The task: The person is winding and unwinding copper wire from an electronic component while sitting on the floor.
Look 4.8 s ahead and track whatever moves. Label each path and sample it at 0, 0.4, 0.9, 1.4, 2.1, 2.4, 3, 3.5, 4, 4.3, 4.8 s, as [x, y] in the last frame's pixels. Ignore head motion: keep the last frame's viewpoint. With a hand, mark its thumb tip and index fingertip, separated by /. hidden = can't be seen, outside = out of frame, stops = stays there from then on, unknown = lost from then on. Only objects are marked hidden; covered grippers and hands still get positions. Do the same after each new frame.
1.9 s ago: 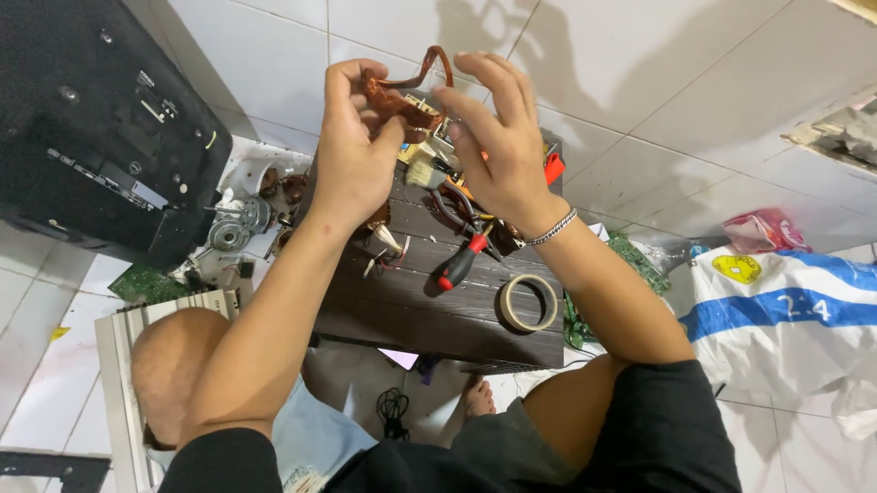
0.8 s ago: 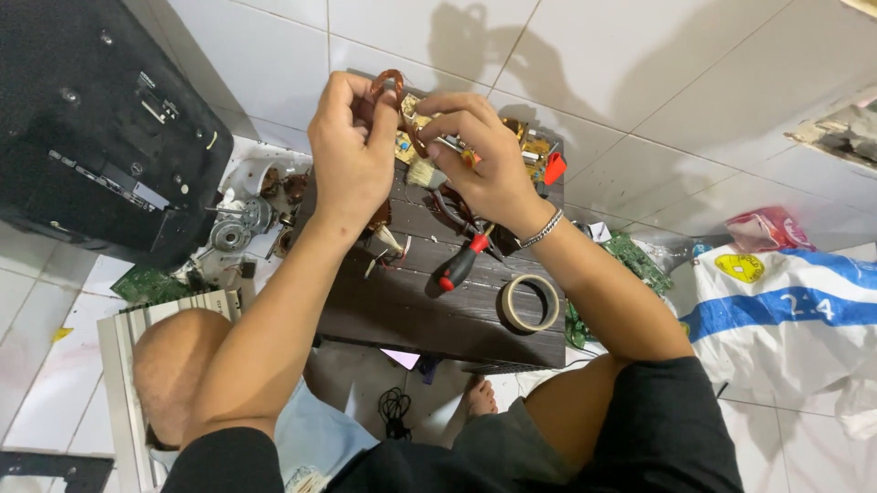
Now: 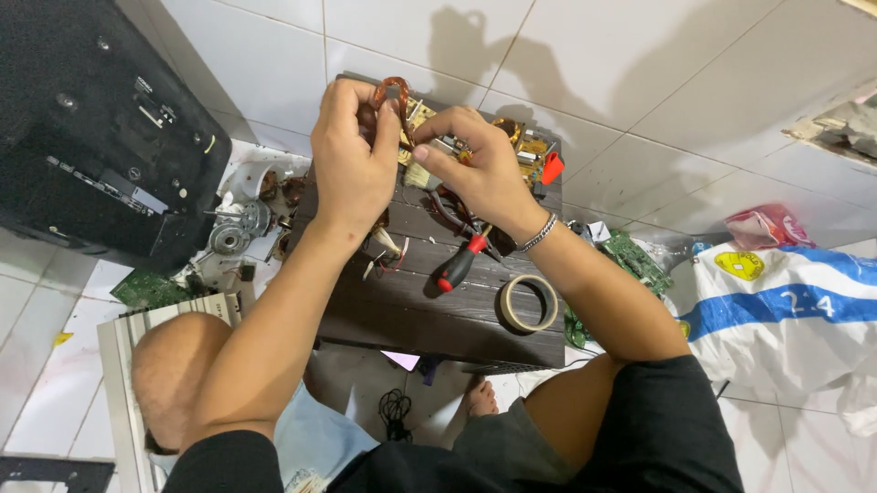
copper wire coil: [395, 107] [402, 109] [403, 110] [410, 118] [399, 104] [415, 108] [400, 95] [482, 87] [507, 130] [480, 161] [478, 197]
left hand: [391, 109]/[382, 109] [396, 117]/[390, 112] [397, 118]/[391, 113] [401, 123]/[395, 118] [393, 110]/[384, 110] [410, 109]/[403, 110] [393, 80]/[383, 81] [478, 76]/[468, 78] [496, 120]/[488, 108] [468, 157]/[466, 150] [476, 192]/[460, 197]
right hand: [422, 157]/[419, 144] [425, 137]/[418, 141] [432, 134]/[417, 125] [440, 125]/[427, 132] [415, 163]/[417, 158] [460, 152]/[457, 166] [684, 255]/[682, 257] [713, 221]/[719, 193] [517, 171]/[506, 164] [569, 172]/[556, 164] [605, 171]/[588, 165]

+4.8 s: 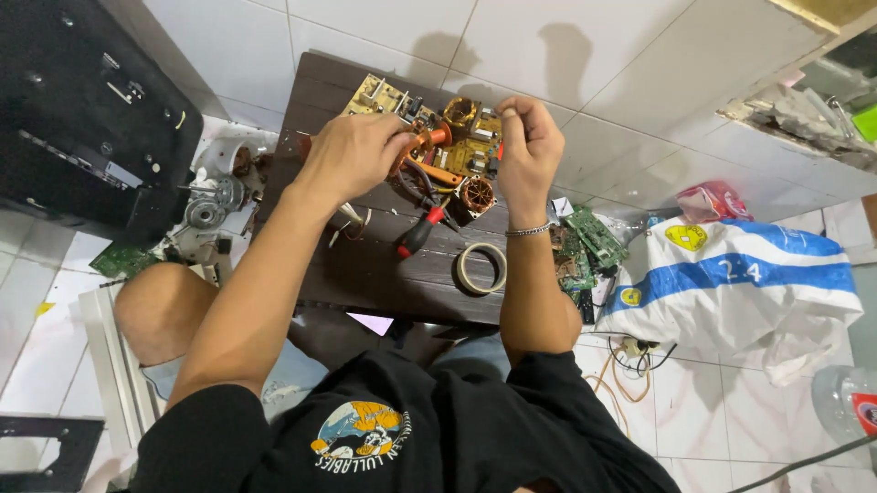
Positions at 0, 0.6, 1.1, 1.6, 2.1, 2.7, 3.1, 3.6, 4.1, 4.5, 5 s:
copper wire coil: [407, 144] [385, 126] [361, 71] [389, 81] [384, 80] [402, 103] [394, 91] [373, 78] [359, 70] [330, 67] [254, 41]
left hand: [403, 138]/[391, 144] [376, 92]/[387, 108] [349, 50]/[365, 72] [372, 59]/[410, 53] [396, 81]/[405, 65] [396, 83]/[431, 100] [387, 79]/[419, 96] [387, 81]/[389, 98] [366, 72]/[390, 88] [327, 51]/[342, 66] [243, 22]/[253, 40]
right hand: [511, 115]/[495, 109] [544, 127]/[531, 124] [540, 176]/[528, 169] [443, 147]/[432, 121] [423, 132]/[418, 129] [419, 132]/[415, 129] [416, 137]/[419, 129] [413, 134]/[410, 133] [409, 122]/[407, 121] [457, 172]/[451, 179] [703, 245]/[703, 229]

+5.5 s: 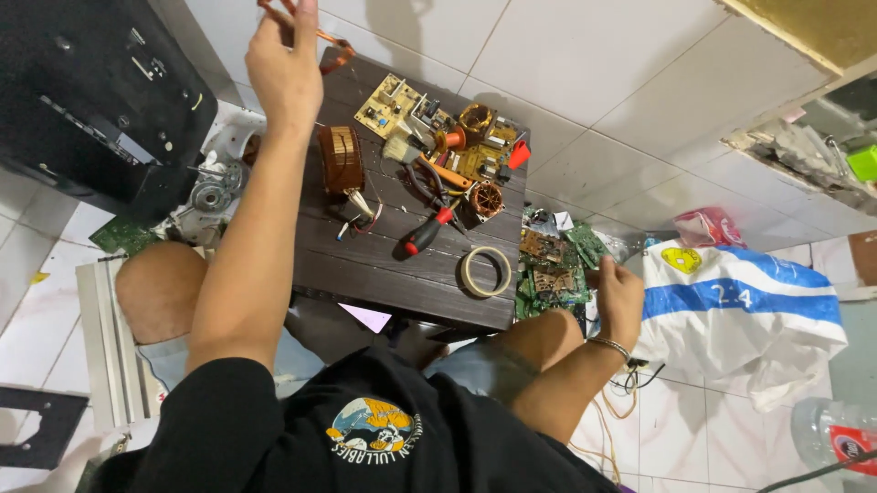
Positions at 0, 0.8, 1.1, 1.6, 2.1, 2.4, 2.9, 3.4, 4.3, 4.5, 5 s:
copper wire coil: [312, 36] [420, 100] [408, 110] [385, 81] [392, 84] [403, 92] [402, 95] [416, 111] [428, 121] stops
left hand: [308, 7]/[310, 28] [413, 113]/[393, 88] [398, 80]/[421, 101] [374, 56]/[390, 75] [394, 72]/[400, 80] [412, 103]/[409, 89] [399, 105]/[401, 81] [406, 109]/[407, 100] [418, 120]/[414, 112] stops
right hand: [609, 258]/[595, 273] [447, 133]/[438, 119] [434, 143]/[420, 129] [427, 170]/[410, 165] [470, 176]/[456, 172] [499, 175]/[487, 174] [529, 172]/[517, 167] [530, 150]/[511, 131] [442, 155]/[449, 116] [435, 145]/[437, 136] [437, 144]/[431, 146]

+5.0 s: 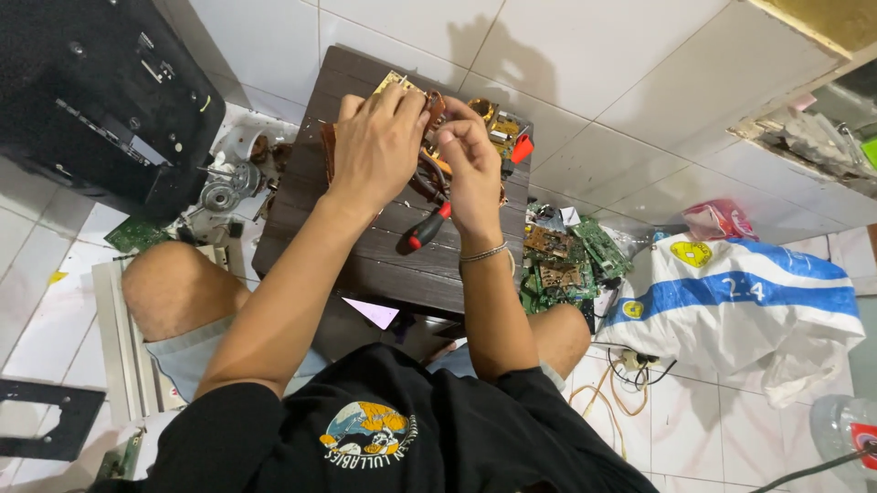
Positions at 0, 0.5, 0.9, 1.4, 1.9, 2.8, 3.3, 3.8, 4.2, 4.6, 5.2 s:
copper wire coil: [433, 112] [349, 69] [317, 48] [402, 77] [428, 105] [415, 122] [417, 111] [361, 69] [379, 68] [416, 90] [426, 103]
left hand: [424, 114]/[420, 102] [340, 66]/[335, 64] [312, 51]/[307, 54] [394, 82]/[390, 82] [418, 107]/[413, 99] [409, 117]/[399, 121] [403, 99]/[409, 113] [345, 47]/[358, 54] [365, 61]/[379, 69] [408, 81]/[417, 90] [419, 93]/[425, 107]
right hand: [443, 140]/[437, 142] [590, 242]/[568, 218] [732, 272]/[715, 278] [576, 192]/[571, 171] [456, 142]/[441, 134] [506, 154]/[501, 151] [506, 164]/[498, 162] [491, 200]/[478, 198] [562, 156]/[503, 142] [435, 146]/[424, 140] [434, 138]/[431, 134]

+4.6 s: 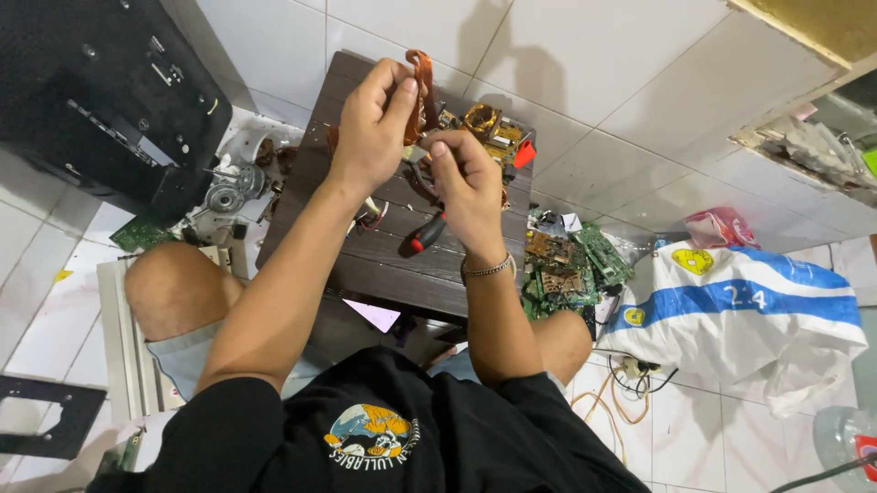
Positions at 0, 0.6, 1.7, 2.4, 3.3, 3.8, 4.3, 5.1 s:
left hand: [412, 87]/[420, 95] [422, 98]/[428, 112] [419, 96]/[419, 116] [415, 105]/[411, 100] [411, 98]/[418, 107] [411, 94]/[422, 104] [406, 90]/[415, 100] [403, 94]/[404, 97]
right hand: [438, 151]/[427, 145] [437, 143]/[434, 139] [429, 149]/[426, 145] [426, 141]/[430, 139] [445, 133]/[443, 132] [439, 132]/[435, 127] [425, 133]/[423, 121] [425, 140]/[421, 133]

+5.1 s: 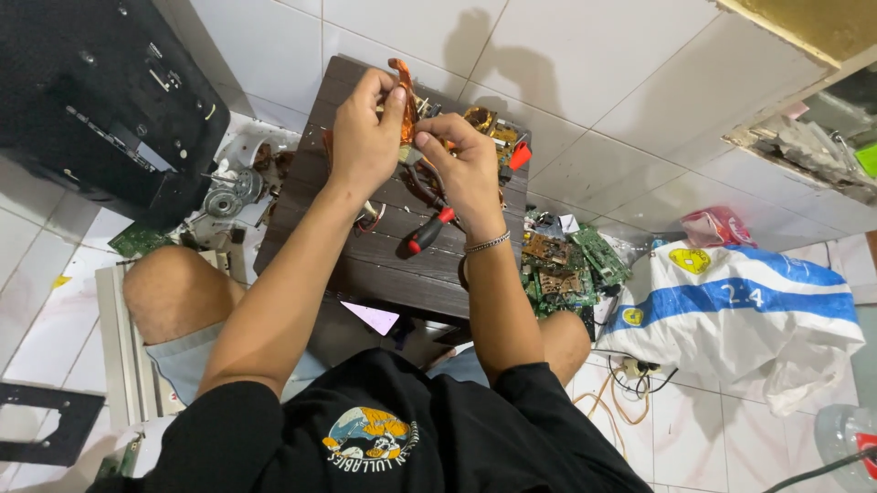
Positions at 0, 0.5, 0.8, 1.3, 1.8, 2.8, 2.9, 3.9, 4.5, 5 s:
copper wire coil: [406, 104] [410, 96] [377, 76] [357, 77] [348, 75] [387, 43] [385, 37] [339, 17] [379, 18] [359, 21]
roll of masking tape: [480, 271] [480, 271] [480, 271] [480, 271] [480, 271] [480, 271] [480, 271] [480, 271] [446, 269] [443, 277]
left hand: [398, 95]/[399, 98] [404, 103]/[401, 101] [377, 86]/[376, 86] [343, 71]/[357, 74] [327, 61]/[345, 60] [362, 13]/[377, 23] [363, 1]/[375, 7] outside outside [361, 28]/[352, 14]
right hand: [421, 140]/[417, 134] [417, 141]/[414, 141] [416, 144]/[418, 143] [466, 148]/[460, 153] [514, 168]/[499, 170] [669, 364]/[658, 356] [701, 371]/[682, 330] [588, 351]/[620, 349] [483, 303]/[469, 292] [508, 364]/[528, 343]

